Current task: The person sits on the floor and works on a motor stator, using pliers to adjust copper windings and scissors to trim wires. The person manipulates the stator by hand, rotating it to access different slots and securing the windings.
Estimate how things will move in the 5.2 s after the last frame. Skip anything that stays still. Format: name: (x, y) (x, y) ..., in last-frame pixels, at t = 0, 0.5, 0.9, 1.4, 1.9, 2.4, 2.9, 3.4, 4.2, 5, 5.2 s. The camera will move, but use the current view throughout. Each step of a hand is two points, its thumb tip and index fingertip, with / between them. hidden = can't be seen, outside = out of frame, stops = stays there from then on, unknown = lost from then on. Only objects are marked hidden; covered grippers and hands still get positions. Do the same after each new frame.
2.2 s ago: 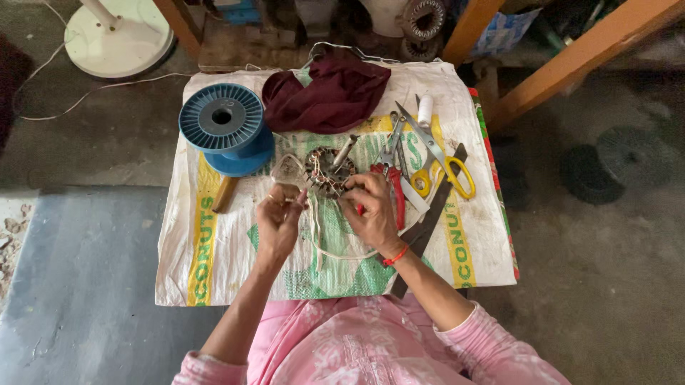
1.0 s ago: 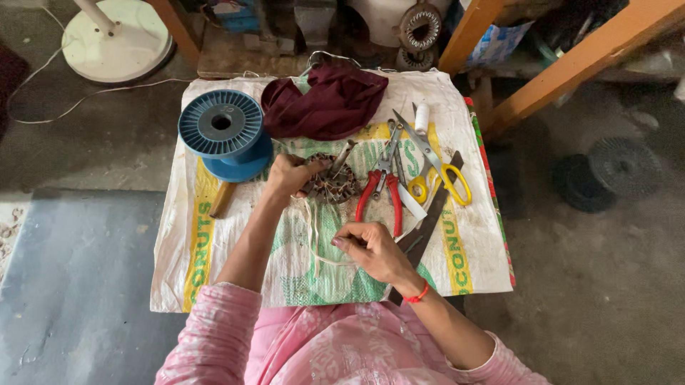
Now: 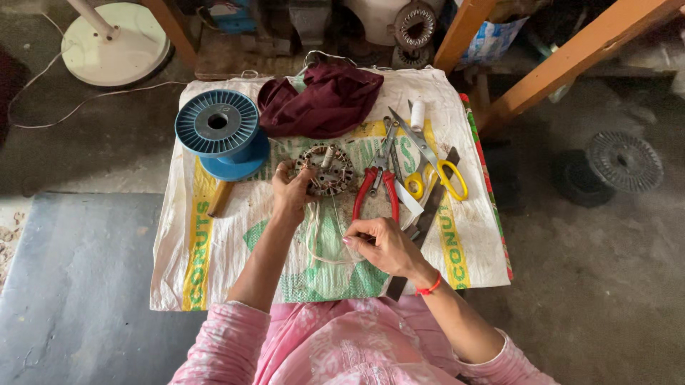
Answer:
left hand: (314, 170)/(299, 161) (314, 173)/(293, 169) (346, 255)/(357, 212) (347, 245)/(348, 242) (338, 246)/(340, 245) (349, 245)/(351, 241) (349, 247)/(346, 249) (333, 245)/(334, 244) (350, 237)/(349, 232) (309, 201)/(307, 189) (308, 199)/(306, 189)
right hand: (347, 242)/(350, 246) (358, 239)/(361, 237) (359, 249)/(355, 246) (361, 244)/(357, 237) (366, 237)/(364, 232) (365, 234)/(361, 234) (373, 225)/(374, 227) (389, 222)/(388, 226) (345, 220)/(350, 223) (357, 222)/(362, 220) (358, 222)/(365, 220)

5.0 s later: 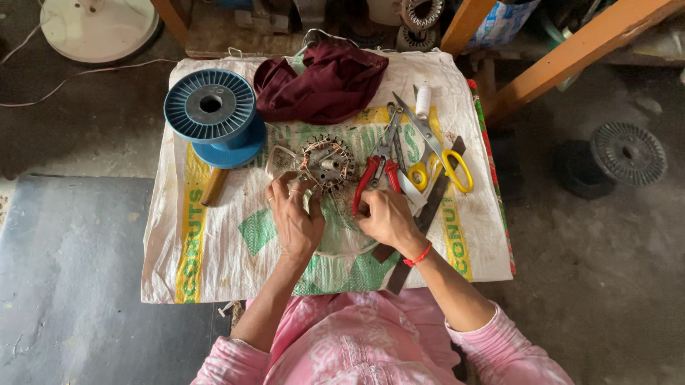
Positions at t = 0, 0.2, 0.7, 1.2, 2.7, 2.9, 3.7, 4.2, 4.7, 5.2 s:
left hand: (313, 194)/(311, 181) (312, 191)/(310, 181) (317, 187)/(316, 176) (323, 188)/(319, 173) (318, 183)/(317, 174) (315, 182)/(314, 176) (320, 184)/(321, 184) (331, 189)/(329, 186) (329, 197)/(328, 172) (335, 199)/(333, 178)
right hand: (362, 215)/(367, 213) (363, 215)/(371, 214) (355, 210)/(361, 205) (357, 200)/(364, 198) (346, 194)/(352, 188) (354, 196)/(355, 190) (359, 179)/(354, 169) (344, 187)/(344, 178) (346, 195)/(357, 187) (357, 214)/(364, 214)

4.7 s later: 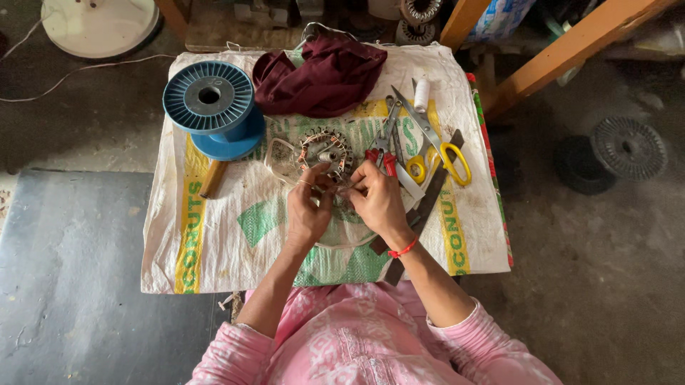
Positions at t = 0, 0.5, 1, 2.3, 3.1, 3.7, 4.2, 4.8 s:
left hand: (329, 190)/(328, 165) (334, 192)/(333, 171) (362, 200)/(360, 190) (329, 183)/(332, 167) (329, 183)/(330, 172) (329, 184)/(331, 176) (325, 184)/(330, 174) (333, 189)/(322, 170)
right hand: (346, 189)/(356, 181) (357, 207)/(363, 207) (393, 207)/(399, 205) (354, 156)/(349, 159) (347, 179)/(354, 191) (350, 140)/(360, 151) (351, 182)/(358, 194) (345, 179)/(353, 177)

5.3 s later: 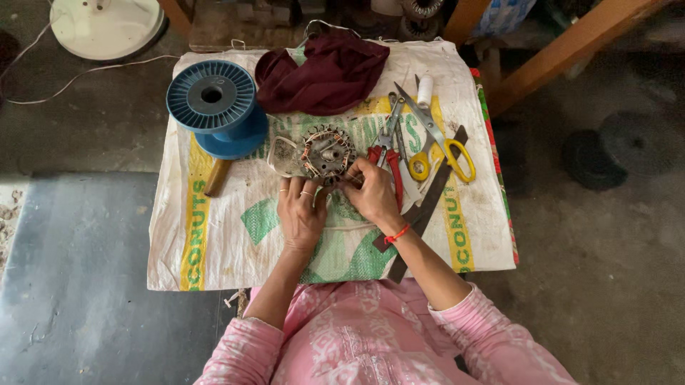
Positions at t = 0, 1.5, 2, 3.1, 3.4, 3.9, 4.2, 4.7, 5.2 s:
white cord: (338, 228) (338, 228) (322, 210) (318, 215) stops
left hand: (321, 191)/(320, 179) (317, 179)/(319, 168) (295, 181)/(301, 170) (323, 176)/(331, 173) (324, 178)/(330, 175) (336, 181)/(333, 178) (332, 178)/(333, 172) (321, 178)/(326, 178) (321, 181)/(326, 178)
right hand: (341, 182)/(350, 177) (341, 181)/(347, 179) (336, 180)/(349, 181) (345, 181)/(352, 180) (347, 179)/(356, 177) (360, 158)/(360, 169) (331, 179)/(332, 188) (320, 211)/(328, 208) (337, 175)/(339, 164)

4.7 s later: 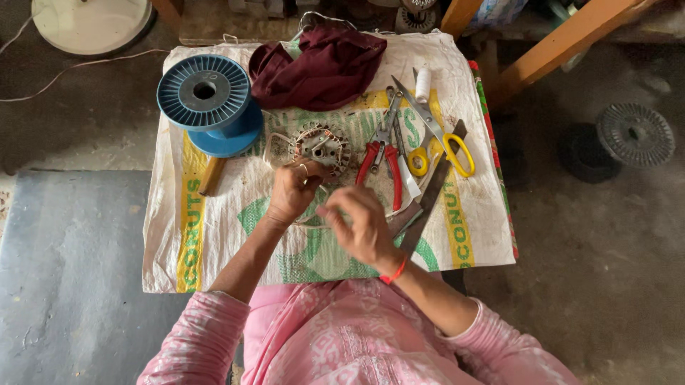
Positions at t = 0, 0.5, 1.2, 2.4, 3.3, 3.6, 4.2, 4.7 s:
right hand: (320, 209)/(328, 205) (336, 172)/(339, 160) (332, 169)/(333, 154) (330, 171)/(345, 155) (333, 172)/(342, 153) (331, 176)/(345, 160) (334, 170)/(336, 163) (346, 170)/(352, 164)

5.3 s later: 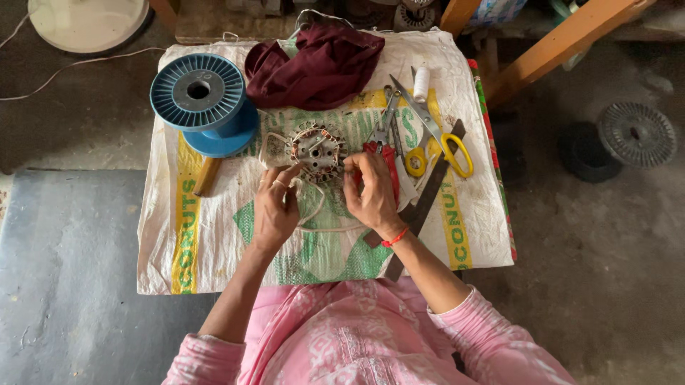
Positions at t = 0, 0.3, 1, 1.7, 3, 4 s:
left hand: (292, 186)/(300, 165) (311, 181)/(303, 159) (306, 174)/(307, 171) (316, 177)/(315, 174) (311, 170)/(315, 176) (320, 188)/(320, 172)
right hand: (350, 175)/(351, 165) (331, 177)/(340, 175) (341, 174)/(342, 175) (335, 173)/(339, 173) (329, 185)/(332, 186) (325, 172)/(328, 170)

